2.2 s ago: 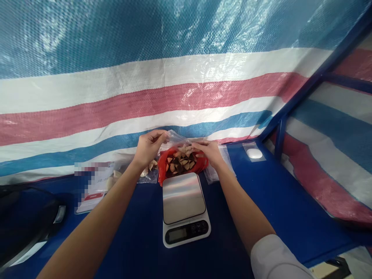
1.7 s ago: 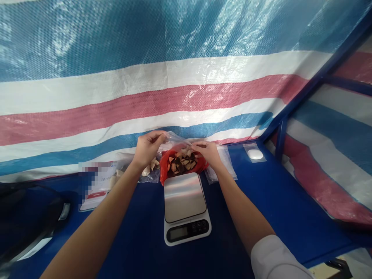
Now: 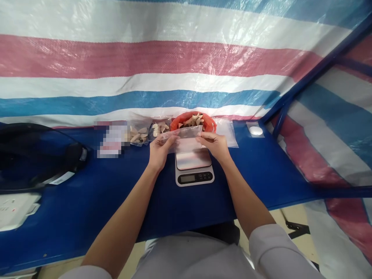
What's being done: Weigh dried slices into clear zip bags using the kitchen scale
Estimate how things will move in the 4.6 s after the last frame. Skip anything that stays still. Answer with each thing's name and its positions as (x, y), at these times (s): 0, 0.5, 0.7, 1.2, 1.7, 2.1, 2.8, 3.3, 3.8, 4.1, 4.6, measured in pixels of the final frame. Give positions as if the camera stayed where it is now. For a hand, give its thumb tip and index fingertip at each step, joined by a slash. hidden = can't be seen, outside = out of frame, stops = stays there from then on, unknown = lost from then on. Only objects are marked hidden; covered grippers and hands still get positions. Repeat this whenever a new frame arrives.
clear zip bag: (182, 139) (185, 143) (186, 143) (197, 138) (219, 137) (224, 132) (224, 131) (223, 134) (225, 132) stops
left hand: (176, 136)/(175, 134) (169, 134)/(166, 137) (173, 136)/(172, 135) (200, 132)/(198, 138) (217, 135)/(214, 133) (223, 144)/(224, 140) (230, 147)/(225, 144) (227, 149)/(224, 143) (225, 144)/(222, 141) (205, 142)/(204, 139) (169, 152)/(168, 144)
right hand: (196, 139)/(197, 135) (201, 138)/(200, 135) (201, 138)/(201, 136) (215, 132)/(214, 126) (232, 122)/(229, 122) (231, 119)/(230, 118) (224, 123)/(221, 120) (217, 130)/(212, 127) (226, 125)/(221, 124) (222, 141)/(216, 140) (212, 154)/(207, 147)

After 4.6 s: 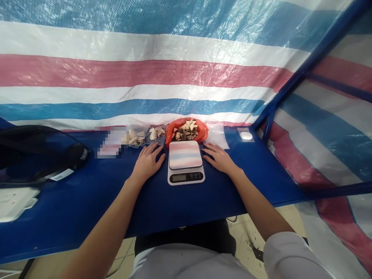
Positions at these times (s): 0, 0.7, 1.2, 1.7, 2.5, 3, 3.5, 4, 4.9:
clear zip bag with dried slices: (136, 136) (136, 136) (136, 136) (137, 134) (138, 132) (139, 132) (147, 139) (170, 133) (174, 144)

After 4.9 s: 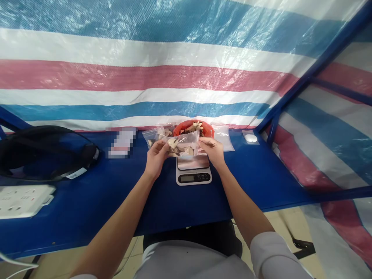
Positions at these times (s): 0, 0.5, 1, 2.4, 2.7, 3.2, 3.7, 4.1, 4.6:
left hand: (170, 144)/(166, 144) (183, 141)/(182, 141) (188, 129)/(186, 137) (190, 137)/(189, 139) (191, 136)/(189, 139) (191, 135)/(188, 139) (190, 138)/(188, 141) stops
right hand: (198, 142)/(198, 140) (191, 139)/(190, 136) (186, 139)/(185, 137) (191, 138)/(192, 141) (189, 137)/(189, 140) (189, 139)/(192, 144) (189, 142)/(190, 145) (188, 141)/(189, 144) (189, 141)/(190, 147)

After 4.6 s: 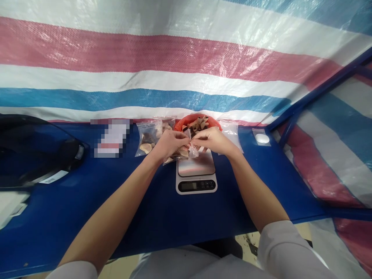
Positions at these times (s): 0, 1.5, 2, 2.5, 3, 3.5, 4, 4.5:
clear zip bag with dried slices: (184, 149) (185, 145) (184, 142) (187, 139) (186, 141) (187, 132) (187, 117) (185, 112)
left hand: (193, 141)/(191, 144) (184, 136)/(177, 139) (185, 137)/(181, 132) (193, 149)/(192, 125) (192, 147)/(190, 127) (185, 144)/(180, 134) (186, 124)/(179, 119) (179, 115)/(175, 106)
right hand: (193, 143)/(194, 149) (199, 139)/(199, 142) (200, 137)/(198, 141) (199, 131)/(196, 132) (187, 133)/(192, 141) (200, 122)/(197, 125) (205, 106)/(201, 105) (201, 113)/(197, 114)

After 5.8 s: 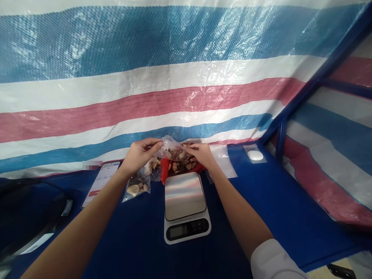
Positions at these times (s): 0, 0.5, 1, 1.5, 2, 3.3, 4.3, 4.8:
left hand: (164, 144)/(162, 144) (155, 146)/(156, 146) (154, 139)/(155, 143) (159, 142)/(159, 145) (158, 141)/(158, 144) (160, 140)/(161, 143) (152, 142)/(153, 148) (151, 146)/(152, 152)

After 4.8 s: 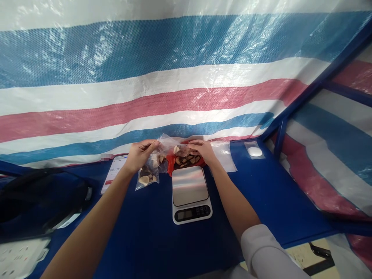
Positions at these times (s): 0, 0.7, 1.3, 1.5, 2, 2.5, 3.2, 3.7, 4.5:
right hand: (187, 145)/(188, 144) (185, 147)/(184, 144) (180, 149)/(179, 146) (180, 148)/(179, 146) (185, 144)/(183, 144) (183, 146)/(181, 145) (181, 147)/(181, 145) (179, 147)/(180, 146) (184, 145)/(184, 143)

